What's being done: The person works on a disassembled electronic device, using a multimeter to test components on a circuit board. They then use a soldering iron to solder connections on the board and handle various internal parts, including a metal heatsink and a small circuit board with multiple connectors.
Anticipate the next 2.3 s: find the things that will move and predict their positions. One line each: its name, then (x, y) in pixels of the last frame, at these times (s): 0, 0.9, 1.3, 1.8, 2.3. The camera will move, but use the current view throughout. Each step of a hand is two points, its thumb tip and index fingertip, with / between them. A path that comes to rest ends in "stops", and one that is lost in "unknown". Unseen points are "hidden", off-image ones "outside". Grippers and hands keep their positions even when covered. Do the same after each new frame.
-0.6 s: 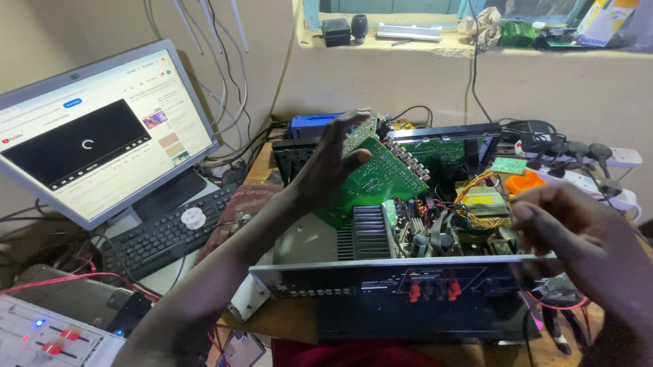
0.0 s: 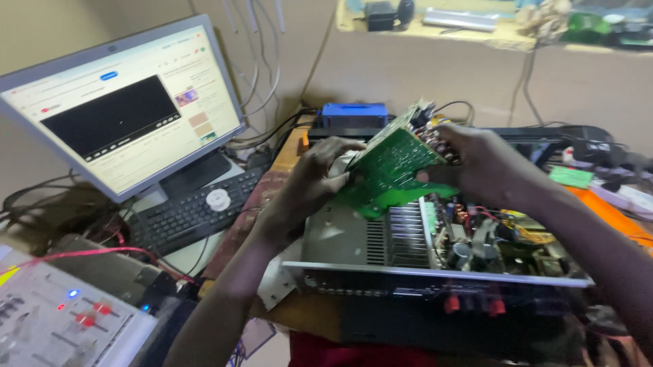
green circuit board with multiple connectors: (396, 169) (351, 206) (350, 217) (350, 237) (349, 254)
left hand: (351, 177)/(363, 147) (303, 173)/(331, 160) (336, 213)/(319, 173) unknown
right hand: (418, 176)/(429, 133) (366, 246)/(356, 228) (356, 278)/(360, 248) (410, 248)/(396, 237) (386, 278)/(381, 272)

